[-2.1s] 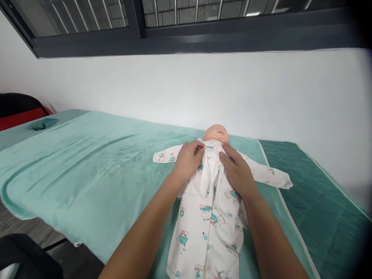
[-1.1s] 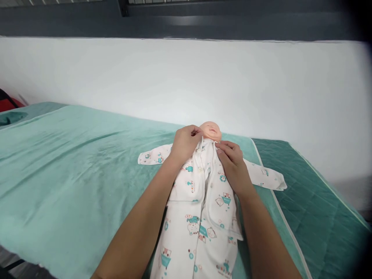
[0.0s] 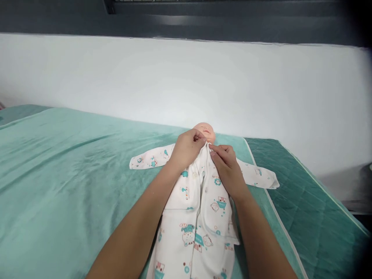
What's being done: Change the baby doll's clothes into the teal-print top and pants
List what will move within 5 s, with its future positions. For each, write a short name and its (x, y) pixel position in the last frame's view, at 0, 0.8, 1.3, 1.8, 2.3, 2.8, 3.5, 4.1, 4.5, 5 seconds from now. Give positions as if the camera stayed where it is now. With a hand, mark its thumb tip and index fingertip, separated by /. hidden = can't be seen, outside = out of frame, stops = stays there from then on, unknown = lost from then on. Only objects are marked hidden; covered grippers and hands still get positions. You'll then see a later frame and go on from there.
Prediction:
left hand: (204, 138)/(204, 140) (202, 141)/(202, 142) (204, 142)/(203, 140) (202, 147)/(205, 139) (205, 145)/(206, 138) (201, 146)/(205, 139) (197, 143)/(202, 144) (195, 144)/(201, 144) (195, 143)/(199, 147) (191, 143)/(199, 147)
right hand: (213, 152)/(207, 145) (205, 144)/(202, 141) (202, 147)/(203, 144) (202, 149)/(204, 143) (203, 150)/(202, 142) (203, 148)/(204, 141) (207, 147)/(204, 147) stops

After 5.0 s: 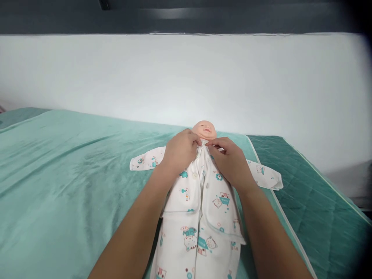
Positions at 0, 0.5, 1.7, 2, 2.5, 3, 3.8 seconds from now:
left hand: (192, 141)/(201, 146) (192, 147)/(208, 142) (200, 159)/(200, 161) (206, 156)/(207, 158) (206, 157)/(206, 155) (206, 157)/(203, 152) (202, 159)/(205, 159)
right hand: (212, 146)/(207, 146) (211, 156)/(206, 147) (209, 161)/(210, 164) (210, 159)/(210, 166) (213, 157)/(208, 159) (205, 163)/(203, 158) (207, 169)/(207, 159)

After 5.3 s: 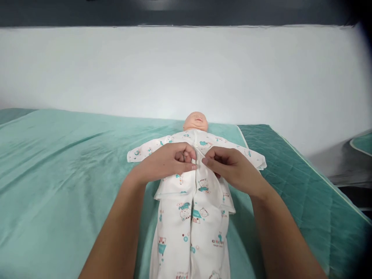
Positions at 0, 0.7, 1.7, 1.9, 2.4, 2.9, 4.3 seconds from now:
left hand: (200, 167)/(193, 166) (193, 164)/(191, 165) (200, 168)/(193, 166) (197, 168)/(192, 164) (193, 168)/(191, 163) (192, 169)/(190, 164) (190, 155)/(194, 157)
right hand: (204, 158)/(213, 169) (193, 161)/(198, 173) (198, 152)/(200, 164) (196, 158)/(198, 163) (191, 168)/(195, 164) (191, 167)/(195, 167) (203, 153)/(199, 145)

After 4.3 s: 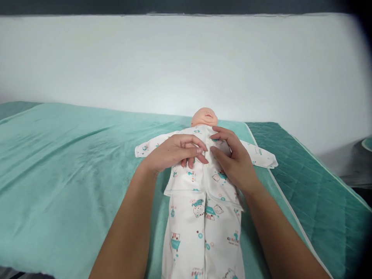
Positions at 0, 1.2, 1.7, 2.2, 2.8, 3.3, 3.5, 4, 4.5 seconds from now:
left hand: (204, 149)/(207, 152) (206, 139)/(213, 127) (208, 138)/(213, 128) (149, 155)/(150, 141) (141, 158)/(144, 148) unknown
right hand: (216, 149)/(212, 140) (211, 144)/(209, 131) (212, 145)/(210, 132) (251, 160)/(256, 150) (262, 170)/(268, 161) (262, 170)/(268, 160) (265, 171)/(271, 160) (270, 169)/(279, 158) (268, 170)/(272, 160)

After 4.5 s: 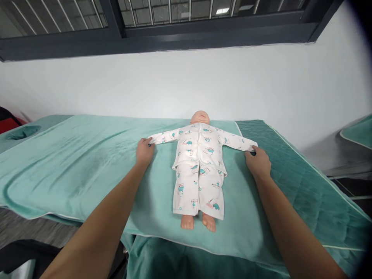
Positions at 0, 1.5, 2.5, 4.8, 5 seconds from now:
white teal-print baby top: (199, 145) (201, 144) (201, 144) (197, 135) (196, 134)
left hand: (153, 144)/(153, 138) (147, 146)/(149, 139) (148, 146)/(151, 141) (185, 137)/(185, 138) (178, 150)/(179, 147)
right hand: (247, 152)/(251, 146) (216, 218)/(220, 214) (218, 232)/(217, 223) (215, 134)/(213, 141) (219, 149)/(220, 149)

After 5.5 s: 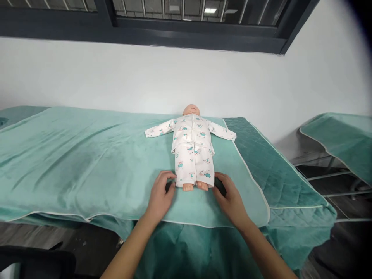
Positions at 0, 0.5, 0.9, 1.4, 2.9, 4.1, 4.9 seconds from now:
left hand: (172, 184)/(176, 179) (178, 184)/(179, 185) (194, 192)/(199, 182) (196, 183)/(199, 180) (197, 188)/(201, 187) (185, 197)/(184, 187) (185, 190)/(183, 184)
right hand: (213, 185)/(211, 175) (210, 185)/(211, 178) (211, 185)/(213, 178) (206, 192)/(212, 179) (210, 189)/(212, 180) (210, 194)/(214, 189) (197, 188)/(194, 188)

